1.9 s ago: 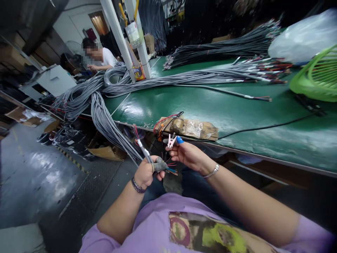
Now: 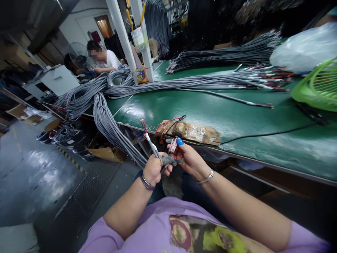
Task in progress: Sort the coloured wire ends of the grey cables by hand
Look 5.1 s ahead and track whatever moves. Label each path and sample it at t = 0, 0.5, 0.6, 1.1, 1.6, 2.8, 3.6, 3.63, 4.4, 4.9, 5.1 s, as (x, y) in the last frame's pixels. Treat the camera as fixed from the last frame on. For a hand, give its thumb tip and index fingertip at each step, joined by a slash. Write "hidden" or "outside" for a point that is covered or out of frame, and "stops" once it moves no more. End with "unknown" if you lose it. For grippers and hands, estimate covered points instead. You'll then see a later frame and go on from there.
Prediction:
grey cables with coloured wire ends: (155, 151) (150, 156) (150, 156) (153, 149) (151, 152) (151, 159) (152, 157) stops

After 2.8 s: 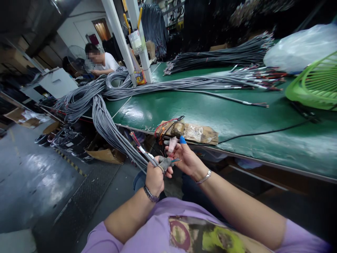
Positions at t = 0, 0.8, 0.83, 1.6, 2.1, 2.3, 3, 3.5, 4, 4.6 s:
grey cables with coloured wire ends: (151, 160) (151, 158) (151, 158) (150, 158) (150, 158) (151, 156) (152, 171) (149, 165) (150, 156) (153, 156)
left hand: (170, 157)/(169, 165) (169, 155)/(169, 162) (169, 155)/(168, 162) (169, 156)/(168, 163) (169, 155)/(169, 163) (170, 154)/(170, 162) (171, 166)/(170, 172) (170, 164)/(169, 171) (172, 156)/(170, 163) (174, 158)/(172, 165)
right hand: (179, 136)/(170, 144) (175, 137)/(171, 143) (175, 137)/(170, 143) (176, 138)/(171, 143) (175, 138)/(171, 144) (176, 138)/(169, 145) (171, 163)/(171, 164) (177, 152)/(174, 156) (177, 141)/(172, 149) (178, 137)/(170, 145)

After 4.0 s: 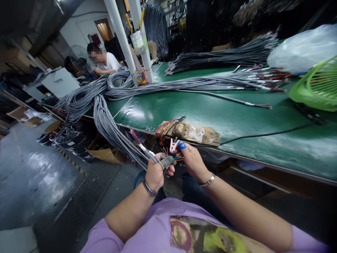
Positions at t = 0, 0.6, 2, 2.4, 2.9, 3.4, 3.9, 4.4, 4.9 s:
grey cables with coloured wire ends: (151, 156) (154, 156) (152, 168) (152, 167) (151, 156) (152, 157) (151, 162) (162, 169) (159, 168)
left hand: (173, 156)/(171, 163) (175, 158)/(172, 166) (171, 164)/(170, 171) (173, 166)/(171, 174) (171, 156)/(169, 164) (173, 158)/(171, 166) (171, 161)/(169, 169) (178, 171)/(175, 176) (177, 169)/(175, 174)
right hand: (178, 142)/(173, 149) (179, 137)/(171, 146) (171, 160)/(173, 163) (174, 156)/(175, 160) (175, 140)/(172, 149) (177, 138)/(172, 147) (182, 144)/(173, 152) (171, 164)/(171, 167) (172, 164)/(174, 168)

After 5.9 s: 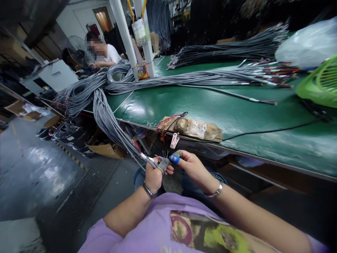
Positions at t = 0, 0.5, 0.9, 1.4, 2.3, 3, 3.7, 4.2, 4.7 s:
grey cables with coloured wire ends: (150, 162) (150, 161) (150, 162) (147, 159) (153, 149) (153, 151) stops
left hand: (167, 158)/(169, 164) (168, 158)/(169, 164) (168, 159)/(169, 166) (167, 157)/(167, 163) (174, 151)/(173, 156) (175, 153)/(174, 159) (175, 156)/(173, 162) (172, 152)/(172, 158) (173, 153)/(173, 160)
right hand: (170, 158)/(173, 161) (173, 154)/(172, 158) (169, 158)/(171, 160) (178, 147)/(177, 153) (181, 132)/(174, 141) (182, 132)/(174, 141) (182, 132)/(173, 141) (180, 133)/(171, 141) (183, 132)/(173, 141)

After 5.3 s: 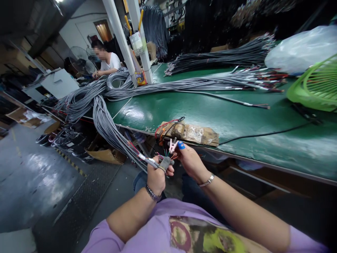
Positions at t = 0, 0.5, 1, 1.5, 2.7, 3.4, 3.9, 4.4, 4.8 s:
grey cables with coloured wire ends: (150, 162) (153, 162) (163, 172) (153, 165) (151, 157) (150, 162) (149, 159) (151, 157) (148, 164)
left hand: (169, 156)/(170, 162) (171, 158)/(171, 162) (179, 171)/(176, 175) (172, 164)/(172, 170) (172, 157)/(172, 163) (172, 161)/(172, 168) (170, 156)/(171, 162) (172, 156)/(172, 162) (168, 160)/(168, 165)
right hand: (179, 142)/(173, 149) (177, 140)/(172, 147) (171, 164)/(173, 167) (175, 163)/(174, 163) (176, 141)/(169, 146) (179, 138)/(172, 147) (175, 139)/(169, 147) (176, 135)/(171, 146) (178, 151)/(172, 157)

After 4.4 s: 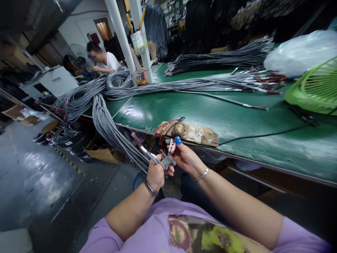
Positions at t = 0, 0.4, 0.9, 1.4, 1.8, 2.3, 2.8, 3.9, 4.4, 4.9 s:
grey cables with coloured wire ends: (151, 156) (148, 163) (147, 169) (142, 168) (144, 166) (147, 165) (143, 165) (147, 174) (142, 167) (152, 169)
left hand: (172, 156)/(171, 162) (168, 160)/(168, 164) (169, 166)/(167, 164) (168, 162)/(165, 158) (170, 159)/(168, 155) (172, 160)/(169, 156) (164, 162)/(167, 160) (169, 173)/(173, 170) (162, 165)/(164, 166) (171, 173)/(168, 176)
right hand: (176, 135)/(171, 145) (178, 151)/(172, 156) (170, 160)/(172, 163) (176, 142)/(172, 150) (178, 141)/(171, 151) (178, 137)/(172, 145) (182, 149)/(178, 155) (168, 179)/(171, 175) (171, 174)/(169, 175) (168, 170)/(171, 170)

